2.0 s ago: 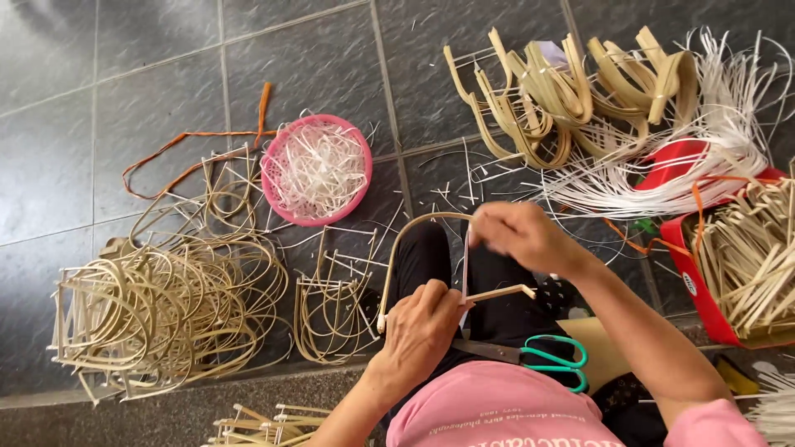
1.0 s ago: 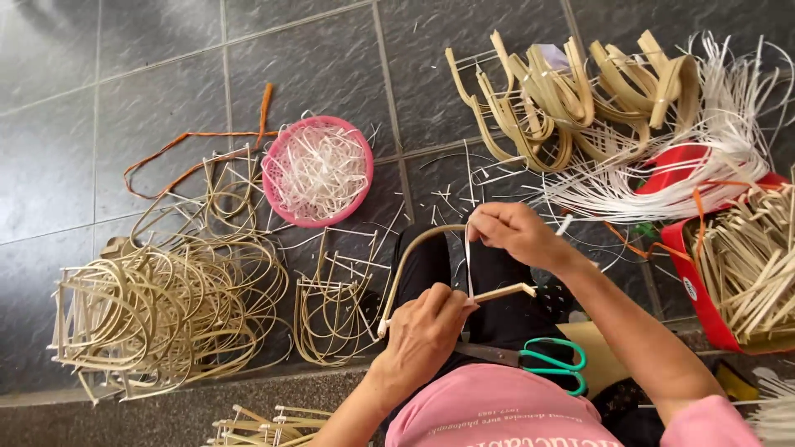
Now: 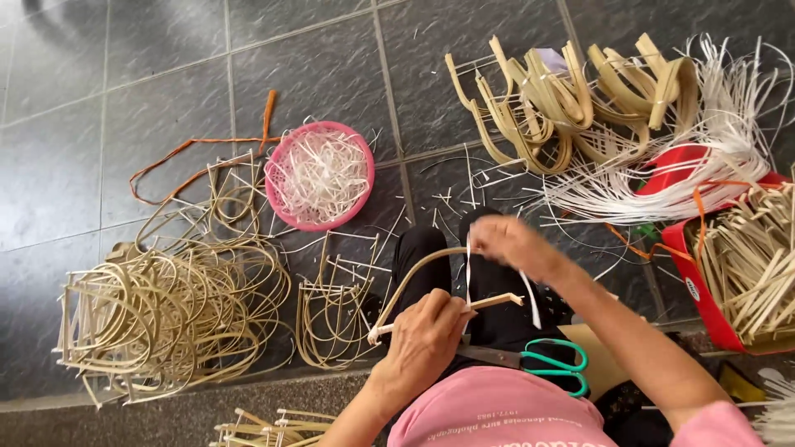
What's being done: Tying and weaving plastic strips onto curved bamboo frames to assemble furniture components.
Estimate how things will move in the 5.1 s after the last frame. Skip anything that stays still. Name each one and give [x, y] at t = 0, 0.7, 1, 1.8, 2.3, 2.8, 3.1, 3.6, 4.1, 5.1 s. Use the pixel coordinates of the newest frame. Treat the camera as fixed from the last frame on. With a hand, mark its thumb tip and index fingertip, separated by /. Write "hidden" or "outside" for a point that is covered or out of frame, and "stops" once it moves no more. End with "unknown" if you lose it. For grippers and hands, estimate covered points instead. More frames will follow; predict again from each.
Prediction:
curved bamboo frame with crossbar: [416, 266] [412, 270] [376, 230] [392, 257] [387, 253] [398, 269] [396, 256] [410, 258] [410, 260] [402, 243]
white plastic strip: [468, 273] [466, 324] [442, 298] [446, 288] [453, 299] [460, 312] [466, 273] [475, 272] [471, 291] [444, 310]
left hand: [462, 311]/[459, 303] [432, 300]/[433, 285] [426, 294]/[426, 287] [436, 311]/[432, 303] [440, 310]/[438, 297] [438, 312]/[445, 293] [460, 313]/[455, 308] [464, 313]/[462, 305] [463, 315]/[460, 306] [414, 300]/[416, 288]
right hand: [476, 248]/[475, 267] [480, 322]/[482, 333] [451, 309]/[445, 311] [453, 280]/[458, 295] [458, 287]/[463, 305] [469, 319]/[470, 326] [473, 248]/[472, 266] [484, 267]/[482, 282] [477, 282]/[480, 300] [472, 331]/[473, 345]

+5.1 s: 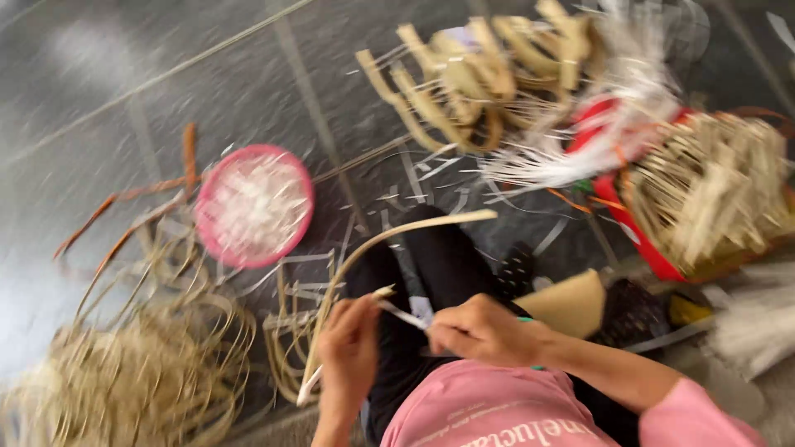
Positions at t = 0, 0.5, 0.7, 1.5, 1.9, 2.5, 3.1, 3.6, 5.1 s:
curved bamboo frame with crossbar: [354, 255] [375, 246] [385, 242] [416, 229] [381, 245] [378, 257] [377, 259] [377, 260] [368, 265]
white plastic strip: [406, 317] [416, 306] [420, 301] [433, 287] [453, 284] [453, 288] [451, 290] [445, 288] [484, 348]
long white plastic strip: hidden [711, 340] [715, 344] [722, 315] [604, 306] [480, 318] [467, 334] [482, 322] [514, 294]
right hand: [436, 333]/[440, 345] [557, 311]/[555, 317] [655, 341]/[652, 335] [499, 324]/[486, 317] [474, 327]/[459, 321] [473, 337]/[465, 338] [475, 341]/[464, 341] [479, 337]/[468, 329] [466, 328]/[467, 342]

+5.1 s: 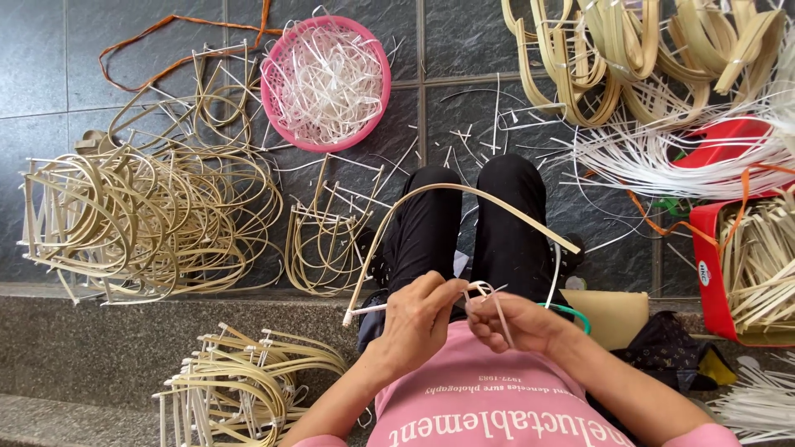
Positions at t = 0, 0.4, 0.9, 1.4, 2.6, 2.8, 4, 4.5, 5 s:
curved bamboo frame with crossbar: [407, 196] [412, 206] [403, 207] [412, 210] [405, 202] [407, 197] [396, 200] [392, 189] [393, 197]
white plastic strip: [499, 315] [479, 257] [486, 271] [498, 244] [502, 249] [497, 244] [442, 228] [471, 290] [491, 302]
long white plastic strip: [554, 273] [465, 277] [479, 266] [502, 311] [482, 276] [481, 273] [525, 256] [476, 298] [549, 247]
left hand: [451, 294]/[460, 282] [460, 268]/[462, 263] [469, 288]/[471, 275] [470, 263]/[473, 266] [467, 275]/[475, 264] [464, 271]/[471, 262] [451, 269]/[447, 268] [463, 300]/[464, 297] [456, 283]/[460, 269]
right hand: [484, 289]/[479, 302] [490, 283]/[484, 278] [483, 251]/[481, 252] [485, 286]/[481, 283] [480, 273]/[478, 269] [478, 270]/[475, 266] [459, 278]/[467, 277] [462, 278]/[468, 266] [488, 308]/[495, 331]

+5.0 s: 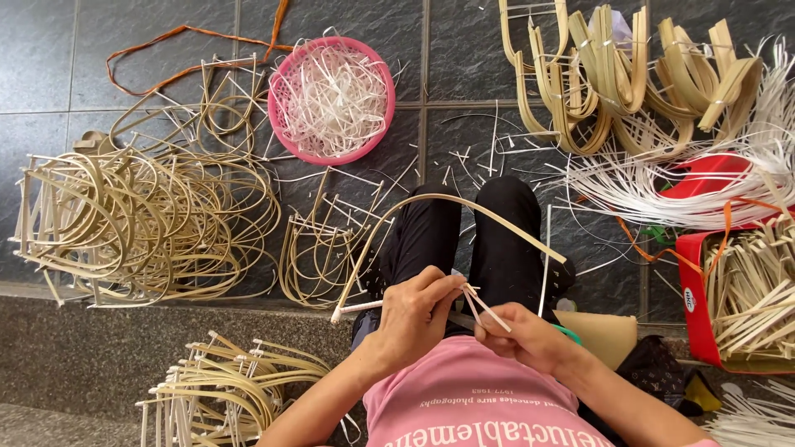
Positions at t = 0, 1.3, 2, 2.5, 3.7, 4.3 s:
curved bamboo frame with crossbar: [400, 205] [402, 220] [408, 228] [413, 214] [343, 325] [339, 324]
white plastic strip: [489, 312] [476, 274] [514, 280] [559, 271] [524, 298] [523, 275]
long white plastic strip: [545, 261] [478, 281] [535, 304] [574, 298] [539, 324] [531, 293]
left hand: [457, 291]/[462, 277] [451, 267]/[459, 270] [512, 261]/[518, 264] [519, 184]/[516, 161] [482, 271]/[489, 261] [486, 286]/[495, 273]
right hand: [485, 318]/[491, 341] [500, 305]/[489, 291] [506, 261]/[497, 251] [548, 259]/[547, 254] [504, 269]/[501, 262] [510, 261]/[506, 255]

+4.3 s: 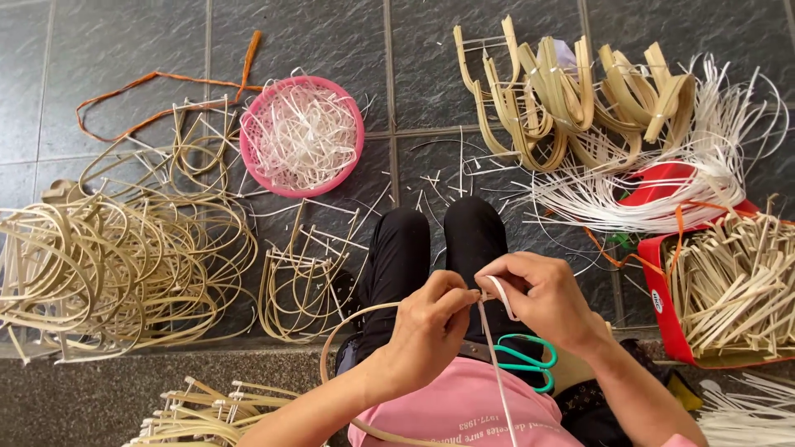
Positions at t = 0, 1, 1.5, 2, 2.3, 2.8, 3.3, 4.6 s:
curved bamboo frame with crossbar: [324, 358] [321, 355] [320, 358] [322, 356] [324, 357] [326, 358] [328, 356] [339, 343]
white plastic strip: [502, 296] [510, 311] [503, 334] [521, 307] [523, 307] [524, 308] [524, 327] [498, 261]
long white plastic strip: [511, 313] [529, 334] [519, 357] [536, 341] [535, 341] [537, 342] [560, 370] [577, 255]
left hand: [467, 308]/[474, 296] [476, 321]/[478, 314] [477, 329]/[483, 321] [480, 329]/[484, 319] [478, 322]/[484, 309] [481, 323]/[484, 319] [476, 319]/[493, 302] [457, 267]/[468, 258]
right hand: [489, 283]/[484, 277] [490, 295]/[486, 293] [494, 310]/[490, 300] [487, 290]/[483, 295] [489, 285]/[484, 294] [491, 286]/[489, 296] [502, 328]/[504, 339] [588, 270]/[571, 255]

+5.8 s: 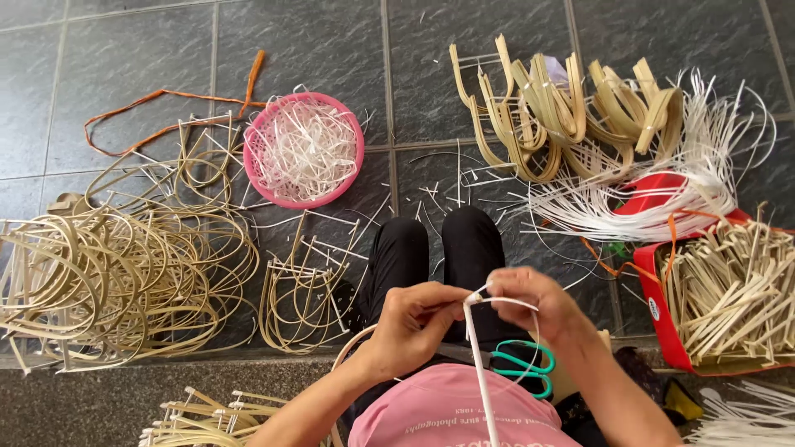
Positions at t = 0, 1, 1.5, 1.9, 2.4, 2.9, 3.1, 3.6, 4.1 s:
curved bamboo frame with crossbar: [343, 354] hidden hidden [353, 349] [373, 352] [437, 366] [465, 357] [477, 366] [477, 345]
white plastic strip: [503, 300] hidden hidden [485, 266] [489, 265] hidden hidden hidden hidden
long white plastic strip: [532, 310] hidden hidden [502, 302] [498, 308] [464, 258] [471, 273] [471, 287] [475, 297]
green-handled scissors: [497, 361] [523, 352] [537, 332] [573, 298] [557, 298] [476, 358] [464, 353] stops
right hand: [498, 285]/[498, 296] [485, 342]/[489, 332] [537, 353]/[551, 333] [561, 319]/[587, 278] [550, 318]/[576, 283] [489, 370]/[491, 335] [487, 304]/[488, 285] [470, 293]/[466, 288] [513, 330]/[503, 321]

